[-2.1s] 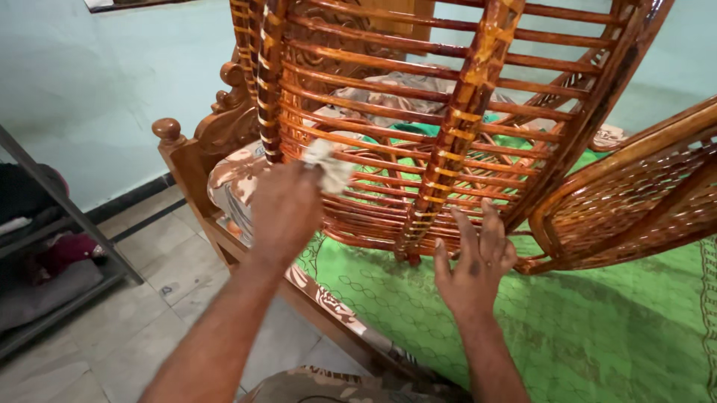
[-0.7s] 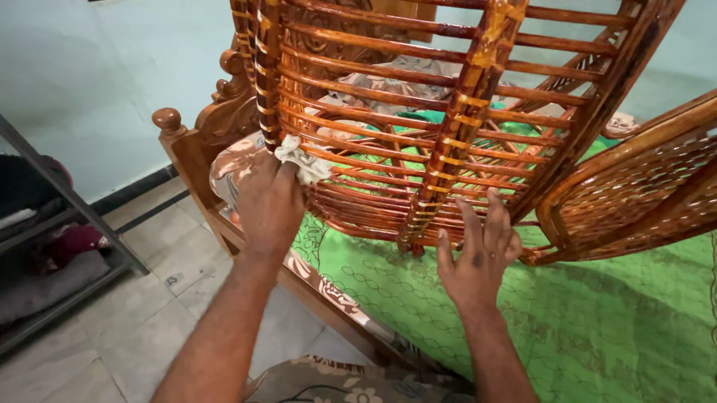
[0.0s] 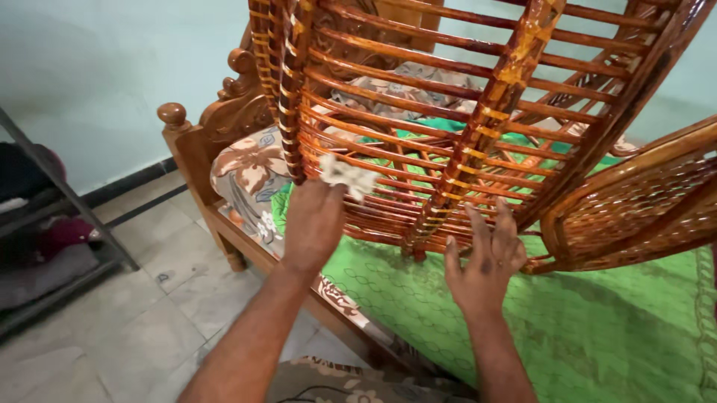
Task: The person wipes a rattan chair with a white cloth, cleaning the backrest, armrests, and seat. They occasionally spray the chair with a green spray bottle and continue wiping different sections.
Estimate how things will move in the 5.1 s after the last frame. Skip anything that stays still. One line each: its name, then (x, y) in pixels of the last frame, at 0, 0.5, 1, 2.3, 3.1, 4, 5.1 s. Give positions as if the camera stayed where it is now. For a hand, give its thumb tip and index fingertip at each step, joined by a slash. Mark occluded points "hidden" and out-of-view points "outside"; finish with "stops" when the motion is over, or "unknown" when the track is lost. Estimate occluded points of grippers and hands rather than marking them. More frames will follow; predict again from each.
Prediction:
white cloth: (347, 176) (360, 183) (334, 193) (320, 200) (405, 227) (315, 207) (396, 233)
glossy brown rattan chair: (518, 132) (519, 140) (520, 141) (520, 148) (519, 158) (519, 156) (516, 165)
left hand: (337, 201)/(340, 193) (367, 212)/(370, 197) (346, 213)/(345, 206) (330, 209)/(323, 200) (396, 248)/(401, 236) (328, 225)/(323, 221) (389, 236)/(377, 222)
right hand: (452, 237)/(470, 208) (453, 238)/(473, 208) (452, 239)/(471, 209) (453, 241)/(471, 210) (455, 240)/(475, 211) (452, 239)/(471, 210) (443, 253)/(459, 225)

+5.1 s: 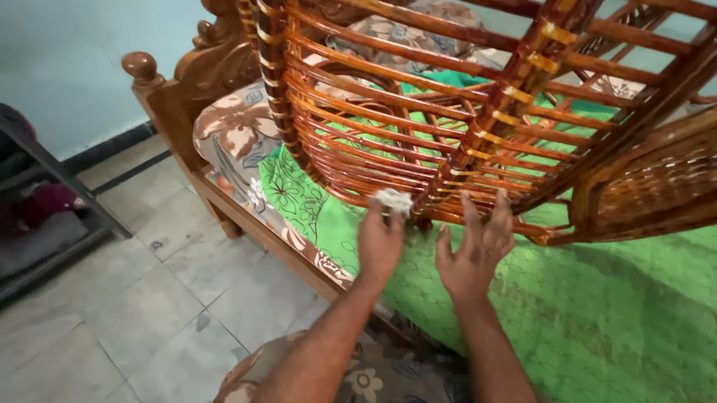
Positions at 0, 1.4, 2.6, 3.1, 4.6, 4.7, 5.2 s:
white cloth: (393, 201) (429, 230) (495, 212) (537, 200) (437, 217) (449, 203) (405, 146)
glossy brown rattan chair: (532, 123) (545, 122) (566, 107) (559, 115) (455, 83) (448, 67) (462, 66)
left hand: (386, 204)/(373, 189) (418, 242)/(420, 226) (486, 132)/(443, 76) (480, 134)/(436, 83) (307, 87)/(243, 1) (307, 50)/outside outside
right hand: (445, 223)/(464, 192) (446, 237)/(448, 231) (507, 220)/(521, 218) (536, 215)/(558, 208) (431, 246)/(455, 208) (446, 238)/(471, 202) (430, 157)/(411, 139)

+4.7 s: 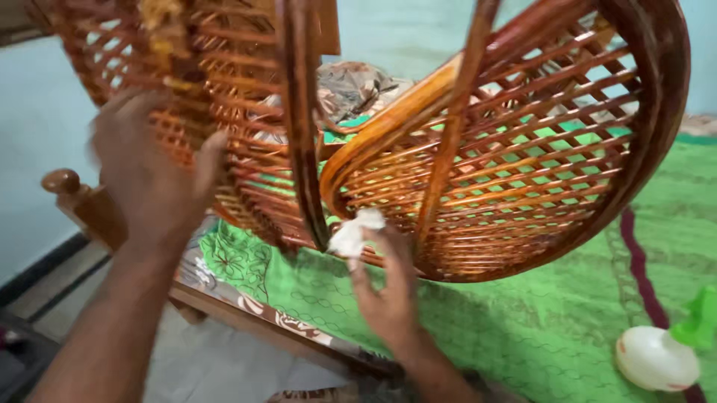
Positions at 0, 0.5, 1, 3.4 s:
white cloth: (354, 233) (311, 199) (289, 75) hidden
left hand: (228, 143)/(162, 99) (243, 82)/(220, 38) (233, 94)/(209, 45) (296, 68)/(265, 4)
right hand: (359, 260)/(368, 229) (331, 203)/(315, 192) (306, 82)/(294, 77) outside

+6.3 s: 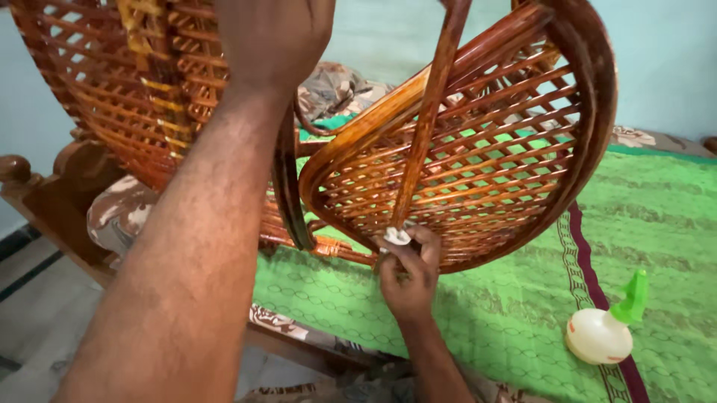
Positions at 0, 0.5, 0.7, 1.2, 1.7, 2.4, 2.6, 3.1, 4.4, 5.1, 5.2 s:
white cloth: (395, 236) (389, 253) (382, 268) (409, 245) (374, 247) (356, 289) (357, 288) (364, 294) (379, 118) (377, 124) (338, 130)
right hand: (392, 247)/(385, 232) (383, 266)/(377, 257) (379, 270)/(373, 264) (417, 248)/(422, 235) (412, 245)/(412, 227) (404, 268)/(396, 237) (377, 275)/(368, 262) (392, 257)/(391, 247) (380, 246)/(385, 234) stops

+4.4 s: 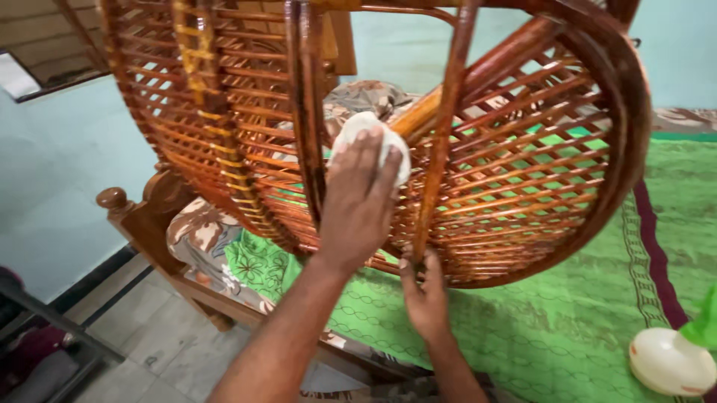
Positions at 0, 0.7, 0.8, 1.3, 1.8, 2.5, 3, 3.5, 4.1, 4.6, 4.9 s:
white cloth: (370, 140) (374, 145) (340, 153) (312, 79) (316, 47) (324, 162) (317, 162) (319, 192) (336, 237) (340, 237) (335, 243)
glossy brown rattan chair: (358, 140) (356, 145) (356, 146) (354, 150) (351, 149) (352, 156) (349, 154) (347, 154) (340, 158) stops
left hand: (398, 177)/(400, 138) (363, 164)/(375, 137) (336, 162)/(349, 143) (352, 133)/(309, 77) (333, 90)/(320, 43) (347, 184)/(329, 155) (308, 184)/(317, 157) (310, 228)/(316, 186) (327, 273)/(333, 236) (330, 275)/(339, 239) (321, 263)/(329, 237)

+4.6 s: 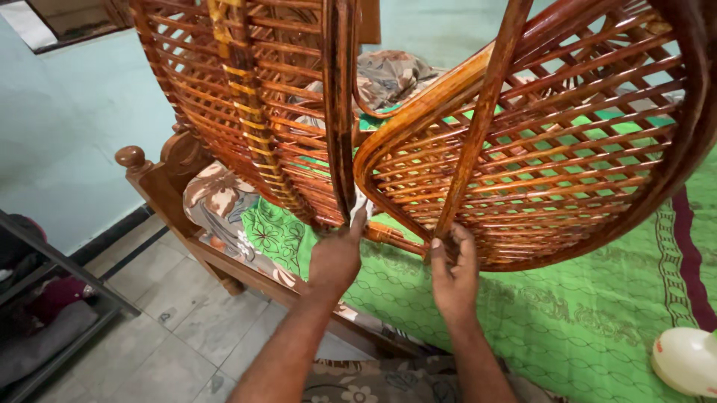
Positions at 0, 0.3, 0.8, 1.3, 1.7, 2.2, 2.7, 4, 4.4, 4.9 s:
white cloth: (361, 208) (358, 214) (352, 235) (418, 244) (387, 134) (375, 149) (371, 218) (508, 92) (492, 124) (479, 153)
glossy brown rattan chair: (375, 129) (375, 126) (373, 125) (366, 120) (359, 126) (354, 126) (353, 131) (353, 120) (356, 121) (360, 120)
left hand: (348, 247)/(358, 210) (342, 234)/(352, 208) (346, 240)/(343, 227) (386, 181)/(378, 146) (357, 57)/outside (353, 63)/outside (353, 66)/outside (347, 60)/outside stops
right hand: (435, 243)/(444, 226) (434, 243)/(442, 227) (437, 244)/(445, 231) (434, 248)/(440, 228) (408, 155)/(394, 139) (396, 143)/(379, 127) (403, 196)/(392, 183) (541, 96)/(537, 99) (526, 131)/(513, 124) (516, 155)/(500, 148)

